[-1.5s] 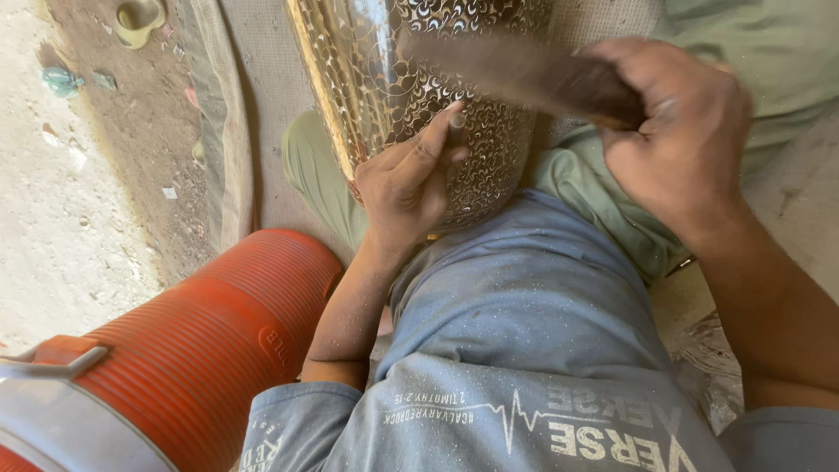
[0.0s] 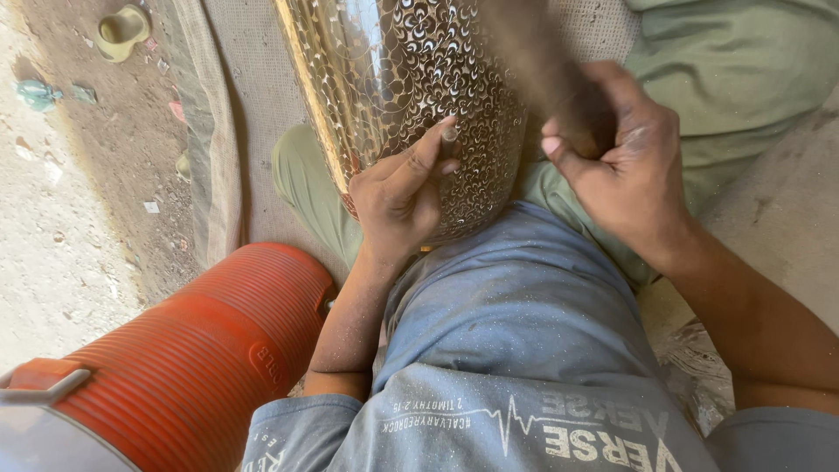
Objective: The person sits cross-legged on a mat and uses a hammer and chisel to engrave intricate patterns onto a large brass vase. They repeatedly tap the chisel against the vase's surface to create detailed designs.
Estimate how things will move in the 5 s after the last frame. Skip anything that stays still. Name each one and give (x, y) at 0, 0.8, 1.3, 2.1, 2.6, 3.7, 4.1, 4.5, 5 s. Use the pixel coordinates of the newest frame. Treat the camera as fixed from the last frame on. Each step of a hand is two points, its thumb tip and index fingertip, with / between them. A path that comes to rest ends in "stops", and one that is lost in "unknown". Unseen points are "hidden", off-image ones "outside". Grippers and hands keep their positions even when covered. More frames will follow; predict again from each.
dark wooden mallet stick: (551, 68) (508, 110) (558, 83) (533, 84) (511, 81) (540, 118) (537, 130) (590, 44) (541, 68)
small metal chisel: (448, 135) (453, 136) (448, 138) (425, 136) (418, 142) hidden hidden (414, 142) (384, 151)
left hand: (436, 159)/(446, 118) (445, 160)/(451, 123) (447, 164)/(448, 130) (432, 149)/(418, 115) (433, 154)/(407, 128) (431, 154)/(413, 126) (432, 156)/(415, 126) (430, 150)/(405, 124) (407, 159)/(367, 130)
right hand: (552, 134)/(552, 89) (556, 123)/(548, 91) (559, 123)/(567, 90) (580, 107)/(572, 48) (580, 106)/(546, 66) (586, 121)/(560, 80) (583, 131)/(561, 101) (554, 110)/(538, 74) (614, 103)/(594, 56)

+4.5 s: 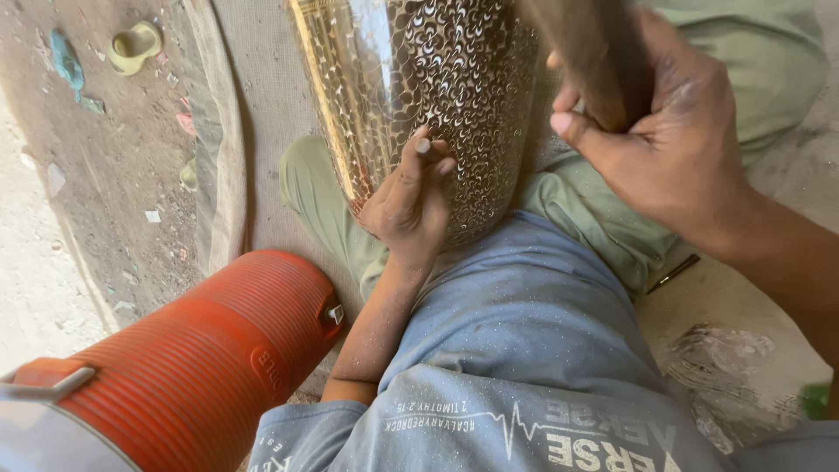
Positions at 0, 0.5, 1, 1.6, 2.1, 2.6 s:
dark wooden mallet stick: (596, 55) (547, 80) (508, 62) (547, 102) (508, 116) (545, 123)
small metal chisel: (425, 148) (396, 157) (414, 150) hidden hidden hidden
left hand: (440, 158)/(418, 131) (418, 166)/(381, 136) (423, 163)/(400, 134) stops
right hand: (562, 116)/(548, 83) (617, 113)/(598, 69) (580, 76)/(527, 30) (582, 91)/(536, 69) (573, 115)/(529, 77) (567, 121)/(533, 82)

